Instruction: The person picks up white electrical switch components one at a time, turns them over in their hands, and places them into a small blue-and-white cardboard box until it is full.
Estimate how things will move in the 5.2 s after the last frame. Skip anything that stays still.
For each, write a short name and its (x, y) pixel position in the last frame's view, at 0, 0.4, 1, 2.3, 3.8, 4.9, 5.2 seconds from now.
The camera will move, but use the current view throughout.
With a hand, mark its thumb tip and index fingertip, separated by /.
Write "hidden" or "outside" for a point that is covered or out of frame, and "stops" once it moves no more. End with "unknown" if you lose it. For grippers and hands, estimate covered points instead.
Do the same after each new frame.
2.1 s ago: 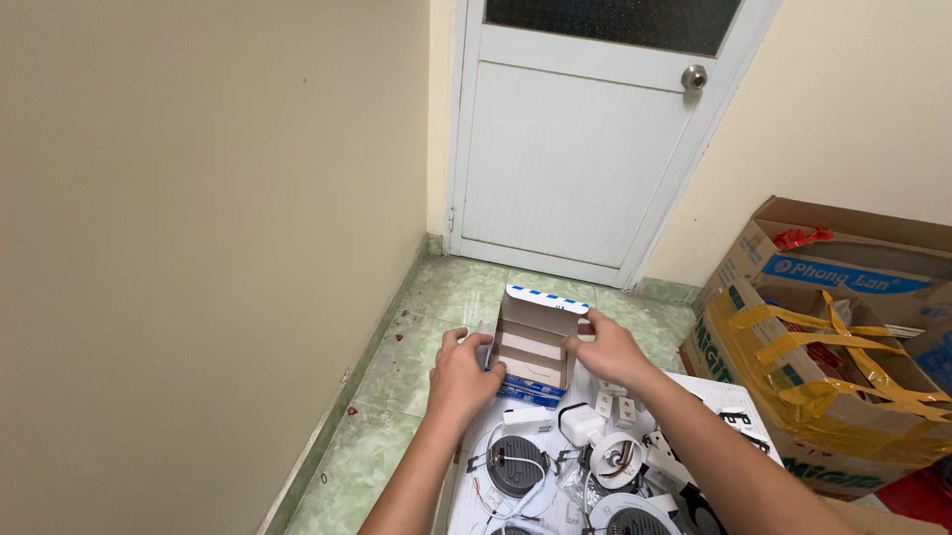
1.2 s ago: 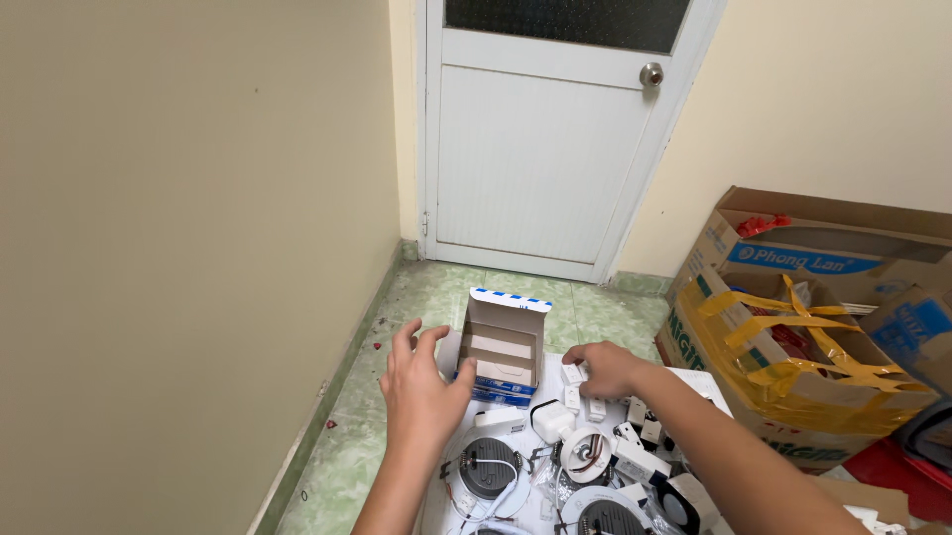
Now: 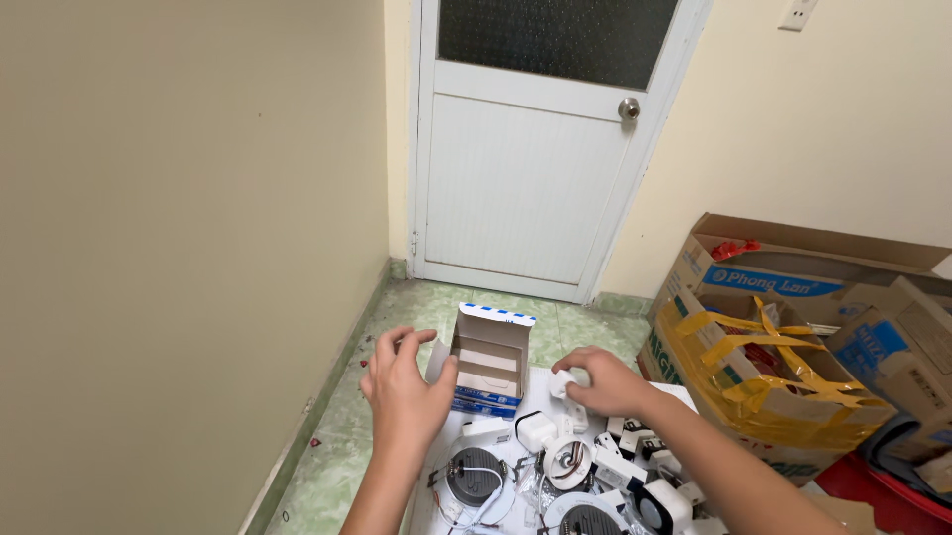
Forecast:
white electrical switch module: (561, 385) (653, 423) (655, 411) (654, 423) stops
left hand: (451, 362)/(438, 341) (642, 468)/(643, 400) (650, 439)/(651, 384) (661, 452)/(648, 405) stops
right hand: (569, 387)/(552, 374) (652, 414)/(638, 392) (654, 446)/(642, 394) (656, 456)/(640, 409) (659, 451)/(639, 441) (665, 454)/(641, 427) (663, 454)/(645, 433)

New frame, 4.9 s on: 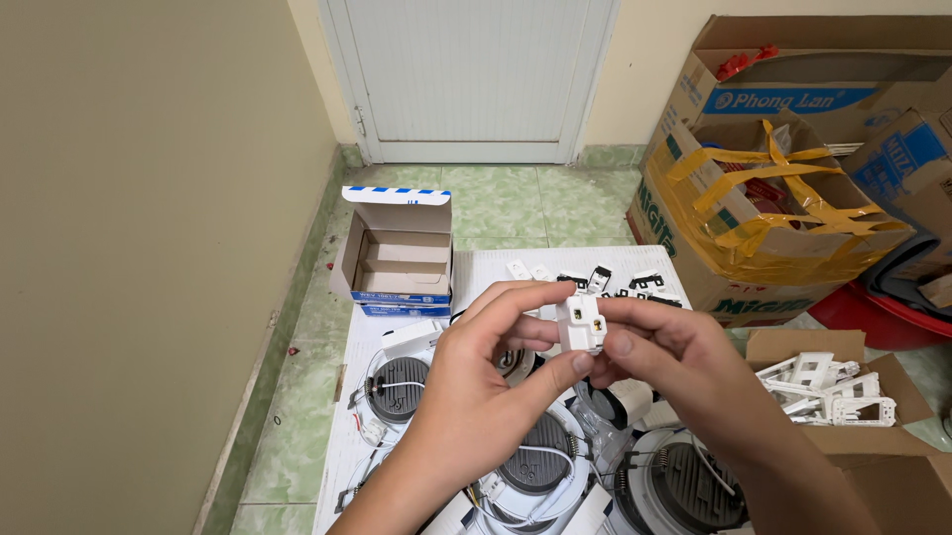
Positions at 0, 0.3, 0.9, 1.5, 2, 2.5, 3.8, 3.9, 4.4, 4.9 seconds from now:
right hand: (607, 344)/(584, 311) (605, 344)/(588, 318) (596, 364)/(589, 301) (609, 338)/(576, 322) (604, 345)/(585, 306) (592, 361)/(579, 294) (581, 365)/(589, 285) (580, 367)/(586, 286) (584, 372)/(587, 295) (581, 366)/(589, 294)

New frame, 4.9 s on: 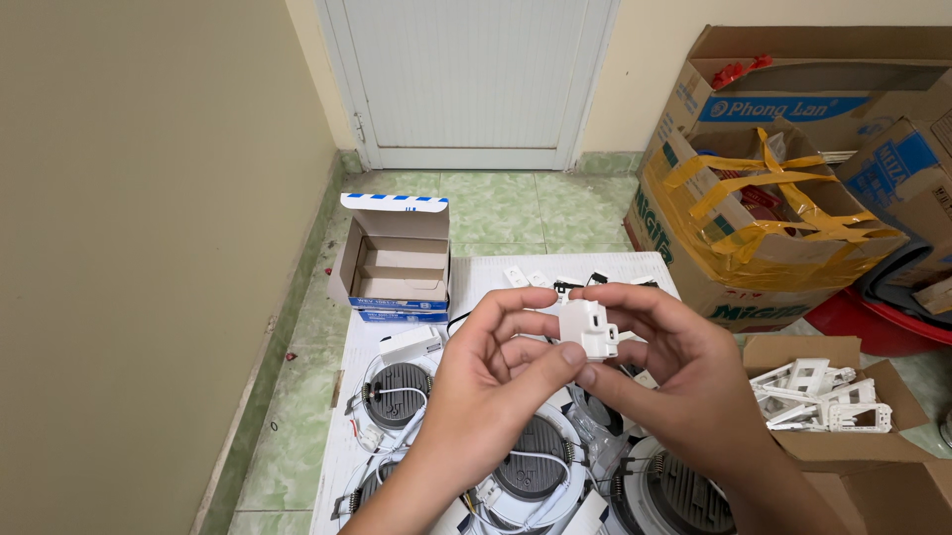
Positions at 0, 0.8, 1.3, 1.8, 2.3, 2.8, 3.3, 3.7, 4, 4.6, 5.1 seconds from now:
white electrical switch module: (588, 330) (585, 332) (577, 332) (581, 333) (580, 334) (584, 333) (590, 330) (586, 332) (590, 334) (527, 339) (385, 246)
left hand: (571, 354)/(555, 302) (574, 354)/(563, 312) (584, 362)/(559, 313) (575, 363)/(561, 312) (569, 354)/(558, 309) (566, 348)/(557, 330) (561, 345)/(572, 326) (559, 343)/(577, 325) (544, 345)/(556, 324) (369, 285)/(351, 267) (353, 282)/(360, 279)
right hand: (579, 372)/(587, 301) (574, 374)/(585, 303) (576, 368)/(579, 304) (575, 374)/(582, 303) (568, 379)/(582, 308) (575, 376)/(591, 305) (580, 374)/(602, 295) (577, 375)/(599, 299) (582, 376)/(606, 298) (536, 365)/(536, 311) (389, 271)/(394, 238)

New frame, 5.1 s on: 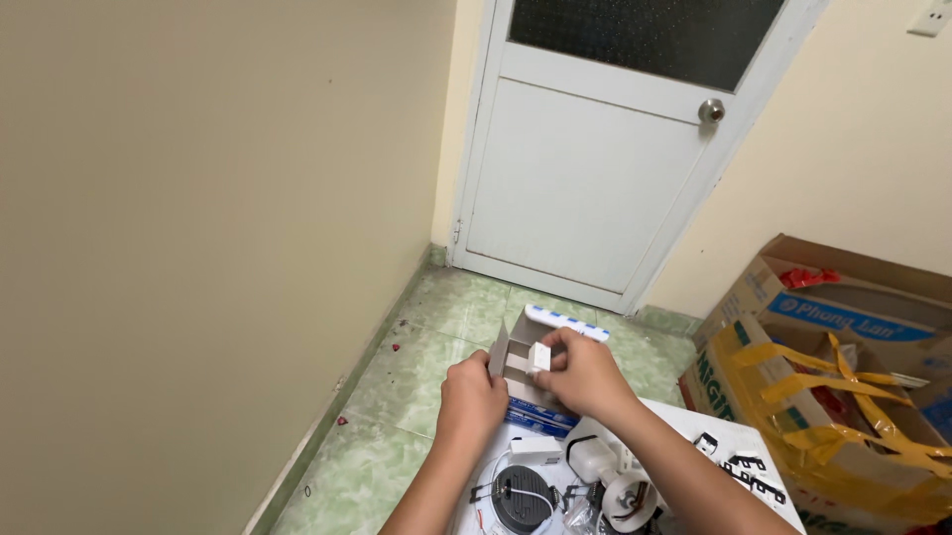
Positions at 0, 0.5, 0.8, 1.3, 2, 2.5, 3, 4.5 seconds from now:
small blue-and-white cardboard box: (544, 372) (540, 368) (545, 371) (545, 371) (548, 371) (559, 372) (568, 377) (598, 387)
white electrical switch module: (540, 358) (528, 336) (538, 339) (535, 350) (517, 358) (524, 363) stops
white electrical switch module: (643, 447) (643, 447) (643, 447) (643, 447) (643, 447) (643, 447) (636, 448) (776, 503)
left hand: (490, 378)/(493, 377) (482, 370)/(480, 362) (488, 372)/(486, 364) (498, 384)/(495, 374) (501, 389)/(500, 381) (531, 395)/(510, 385) (550, 412)/(531, 420) outside/(745, 473)
right hand: (536, 379)/(542, 352) (533, 356)/(534, 326) (542, 362)/(544, 328) (537, 368)/(540, 343) (527, 371)/(521, 363) (655, 375)/(646, 371) (634, 469)/(633, 433) outside/(768, 476)

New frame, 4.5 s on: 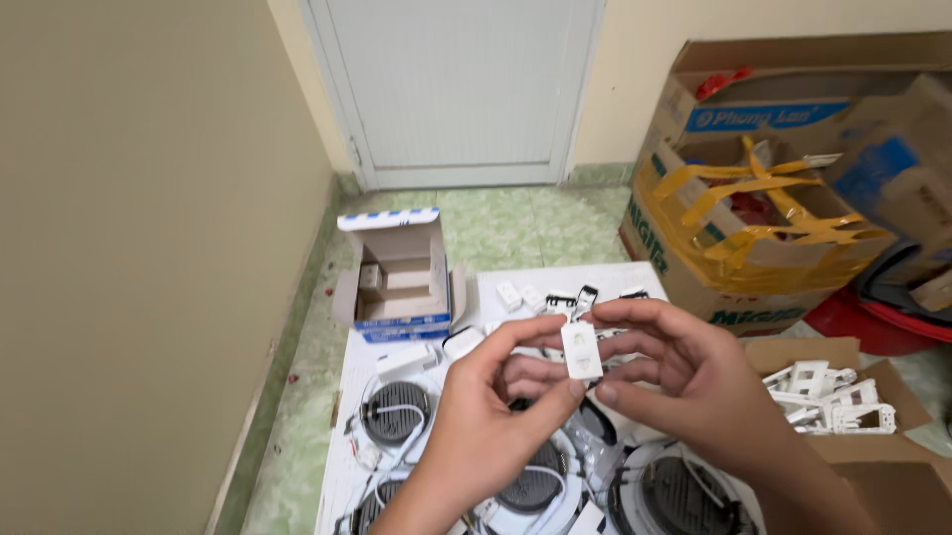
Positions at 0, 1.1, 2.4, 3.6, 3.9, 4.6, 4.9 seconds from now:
white electrical switch module: (582, 351) (567, 358) (563, 363) (559, 358) stops
left hand: (580, 386)/(567, 325) (558, 396)/(555, 328) (561, 396)/(560, 347) (560, 395)/(546, 328) (565, 400)/(554, 333) (570, 399)/(542, 322) (563, 394)/(548, 330)
right hand: (598, 398)/(594, 320) (576, 394)/(565, 328) (583, 380)/(566, 358) (588, 384)/(564, 335) (584, 383)/(566, 345) (571, 400)/(563, 338) (578, 395)/(562, 330)

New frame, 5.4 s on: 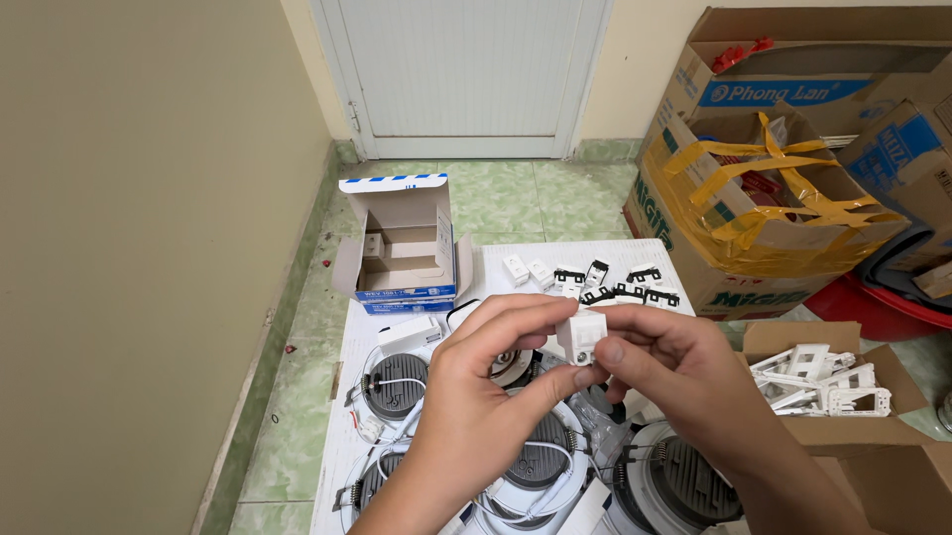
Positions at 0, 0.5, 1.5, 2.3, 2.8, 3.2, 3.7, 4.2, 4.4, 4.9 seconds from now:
white electrical switch module: (582, 336) (583, 335) (594, 320) (589, 327) (578, 333) (589, 334) (595, 337) (586, 338) stops
left hand: (590, 370)/(578, 309) (590, 370)/(581, 310) (599, 373)/(569, 286) (590, 372)/(577, 296) (590, 374)/(562, 301) (575, 366)/(565, 307) (572, 362)/(567, 310) (569, 360)/(563, 312) (577, 365)/(562, 312) (576, 364)/(571, 313)
right hand: (599, 346)/(574, 321) (599, 351)/(578, 312) (605, 360)/(592, 291) (594, 370)/(588, 293) (582, 373)/(581, 299) (578, 374)/(580, 299) (580, 382)/(591, 308) stops

